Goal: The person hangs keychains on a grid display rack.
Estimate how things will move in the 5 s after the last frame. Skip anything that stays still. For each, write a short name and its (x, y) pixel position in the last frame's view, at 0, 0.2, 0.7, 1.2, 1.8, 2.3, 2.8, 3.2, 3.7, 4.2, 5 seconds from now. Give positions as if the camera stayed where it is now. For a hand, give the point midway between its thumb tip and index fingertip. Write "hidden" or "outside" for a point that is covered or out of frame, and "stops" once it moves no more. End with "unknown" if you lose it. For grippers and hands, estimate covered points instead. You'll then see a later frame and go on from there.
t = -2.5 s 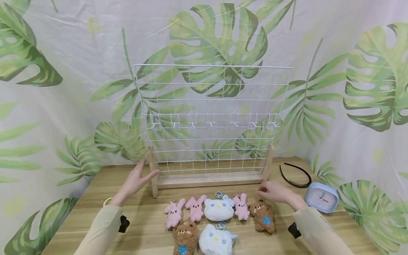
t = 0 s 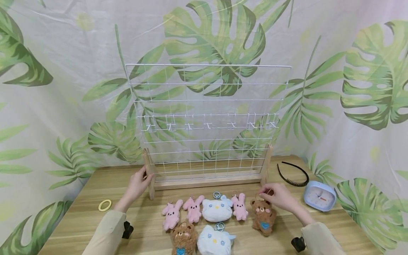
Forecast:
brown teddy bear keychain: (263, 215) (264, 212) (260, 190) (262, 174) (274, 149) (275, 146) (271, 147) stops
right hand: (251, 194) (253, 191) (255, 181) (258, 161) (271, 134) (271, 131) (268, 132) (267, 132) (269, 133) (253, 168) (230, 191)

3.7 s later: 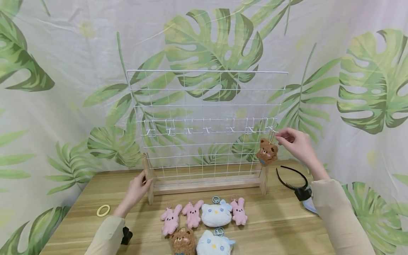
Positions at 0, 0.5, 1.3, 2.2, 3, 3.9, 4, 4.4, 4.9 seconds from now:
pink bunny keychain: (239, 212) (239, 212) (239, 211) (238, 213) (242, 200) (250, 157) (250, 157) (250, 150) (246, 152)
right hand: (268, 137) (252, 171) (230, 194) (232, 193) (240, 179) (249, 134) (250, 131) stops

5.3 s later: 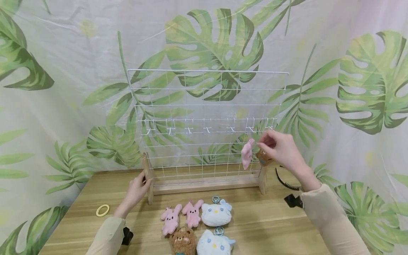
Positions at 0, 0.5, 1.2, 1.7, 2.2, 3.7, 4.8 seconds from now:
right hand: (250, 145) (222, 187) (210, 195) (211, 196) (211, 196) (215, 195) (216, 194)

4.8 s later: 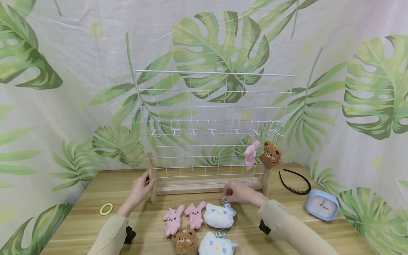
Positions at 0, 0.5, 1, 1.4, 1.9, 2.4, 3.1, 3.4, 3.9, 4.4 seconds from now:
white and blue kitty keychain: (219, 215) (221, 213) (231, 189) (235, 168) (236, 155) (236, 155) (233, 156) stops
right hand: (219, 196) (219, 189) (225, 169) (229, 149) (231, 131) (230, 130) (236, 130) (227, 153) (194, 194) (189, 199)

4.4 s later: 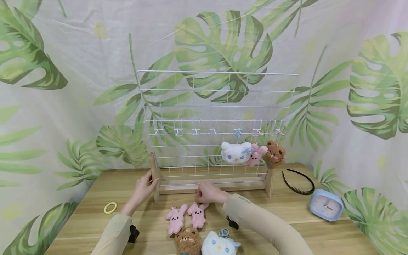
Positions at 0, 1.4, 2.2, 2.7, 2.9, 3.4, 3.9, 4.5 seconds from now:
pink bunny keychain: (198, 215) (200, 212) (207, 185) (214, 157) (215, 155) (217, 154) (213, 157) (213, 157)
right hand: (192, 199) (196, 190) (205, 162) (210, 134) (211, 132) (210, 134) (213, 136) (191, 181)

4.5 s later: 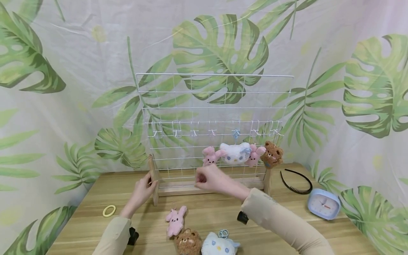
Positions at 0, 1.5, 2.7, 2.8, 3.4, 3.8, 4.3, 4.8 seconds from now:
pink bunny keychain: (175, 222) (176, 222) (185, 191) (185, 191) (193, 166) (198, 154) stops
right hand: (190, 182) (170, 203) (179, 169) (181, 165) (190, 139) (192, 131) stops

